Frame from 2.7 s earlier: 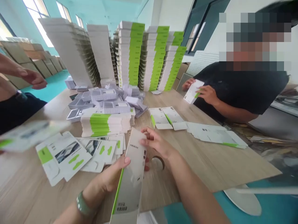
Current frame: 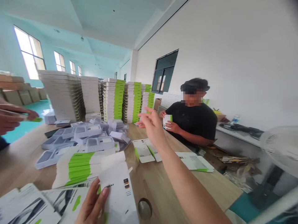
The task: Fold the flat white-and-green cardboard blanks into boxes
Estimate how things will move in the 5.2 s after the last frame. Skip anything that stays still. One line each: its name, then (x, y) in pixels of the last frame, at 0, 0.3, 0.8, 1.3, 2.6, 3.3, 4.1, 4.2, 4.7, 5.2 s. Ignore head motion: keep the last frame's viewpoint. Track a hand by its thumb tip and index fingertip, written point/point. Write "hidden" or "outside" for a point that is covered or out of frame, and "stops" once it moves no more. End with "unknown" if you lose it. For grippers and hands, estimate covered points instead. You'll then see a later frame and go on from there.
white-and-green cardboard box blank: (116, 193) (117, 191) outside outside outside outside outside outside (123, 218) (123, 210)
left hand: (103, 185)/(104, 178) (97, 211)/(110, 199) outside outside outside/(129, 199) (114, 191)/(115, 206) (119, 193)/(122, 187) (101, 201)/(101, 185) (113, 205)/(119, 183) (114, 203)/(120, 188)
right hand: (144, 116)/(144, 107) (146, 177)/(140, 160) outside/(119, 223) (119, 223)/(110, 198) (118, 218)/(119, 218) (125, 188)/(125, 192) (133, 181)/(136, 203) (132, 180)/(140, 203) (128, 177)/(129, 191) (129, 181)/(126, 179)

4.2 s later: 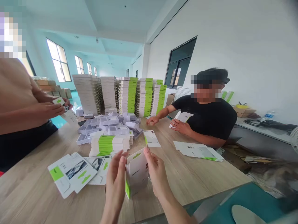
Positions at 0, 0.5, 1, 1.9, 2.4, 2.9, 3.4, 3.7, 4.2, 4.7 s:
white-and-green cardboard box blank: (137, 173) (138, 169) (138, 166) (137, 165) (137, 166) (139, 168) (139, 167) (144, 170) (135, 164) hidden
left hand: (124, 158)/(123, 152) (132, 164)/(135, 151) (132, 163)/(136, 155) (128, 156)/(131, 161) (129, 160)/(132, 164) (126, 167)/(134, 166) (127, 161)/(133, 161) (137, 167)/(138, 166) (134, 159)/(131, 160) (138, 175)/(138, 176)
right hand: (144, 148)/(150, 165) (142, 146)/(142, 157) (142, 149)/(140, 150) (145, 152)/(146, 155) (144, 158)/(145, 162) unknown

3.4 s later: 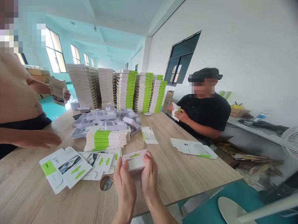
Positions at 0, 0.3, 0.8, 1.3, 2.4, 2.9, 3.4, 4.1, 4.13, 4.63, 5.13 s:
white-and-green cardboard box blank: (136, 164) (140, 168) (131, 161) hidden (148, 129) (148, 129) hidden hidden hidden hidden hidden
white-and-green cardboard box blank: (95, 164) (95, 164) (95, 164) (95, 164) (95, 164) (95, 164) (128, 169) (124, 177) (124, 177) (130, 179) (128, 174)
left hand: (123, 158)/(129, 157) (134, 164)/(135, 163) (130, 156)/(127, 156) (134, 172)/(134, 172) (90, 170)/(102, 162) (90, 156)/(98, 149) (118, 143)/(122, 146) (123, 150)/(136, 160) (124, 150)/(136, 160) (127, 154)/(137, 163) (127, 148)/(128, 151)
right hand: (145, 153)/(141, 157) (152, 154)/(143, 157) (141, 157)/(134, 166) unknown

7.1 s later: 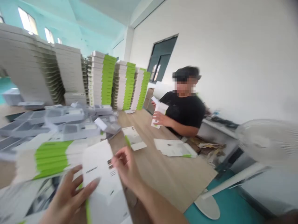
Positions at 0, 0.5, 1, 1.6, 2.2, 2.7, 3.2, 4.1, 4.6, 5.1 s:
white-and-green cardboard box blank: (105, 185) (99, 162) outside outside outside outside outside outside outside outside
right hand: (112, 157)/(117, 156) (134, 158)/(135, 144) unknown

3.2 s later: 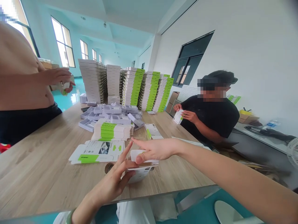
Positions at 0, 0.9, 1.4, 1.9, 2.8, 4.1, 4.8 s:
white-and-green cardboard box blank: (142, 167) (135, 172) (136, 175) (140, 168) (143, 169) (141, 167) (140, 157)
left hand: (130, 170)/(139, 168) (125, 157)/(130, 148) (137, 164)/(140, 152) (139, 160)/(141, 167) (141, 159)/(140, 168) (129, 125)/(133, 122) (138, 161)/(139, 153)
right hand: (132, 163)/(132, 141) (129, 158)/(128, 154) (135, 164)/(134, 160) (145, 158)/(149, 151) (147, 160)/(143, 163) (147, 147)/(149, 153) (148, 146)/(148, 150)

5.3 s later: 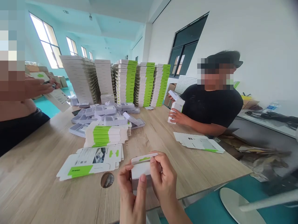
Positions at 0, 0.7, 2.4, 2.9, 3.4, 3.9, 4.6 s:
white-and-green cardboard box blank: (144, 170) (147, 173) (140, 173) (140, 168) (140, 164) (156, 145) (158, 135)
left hand: (137, 171)/(131, 165) (135, 164)/(138, 169) unknown
right hand: (154, 158)/(151, 165) (155, 164)/(153, 166) (153, 159)/(144, 162) unknown

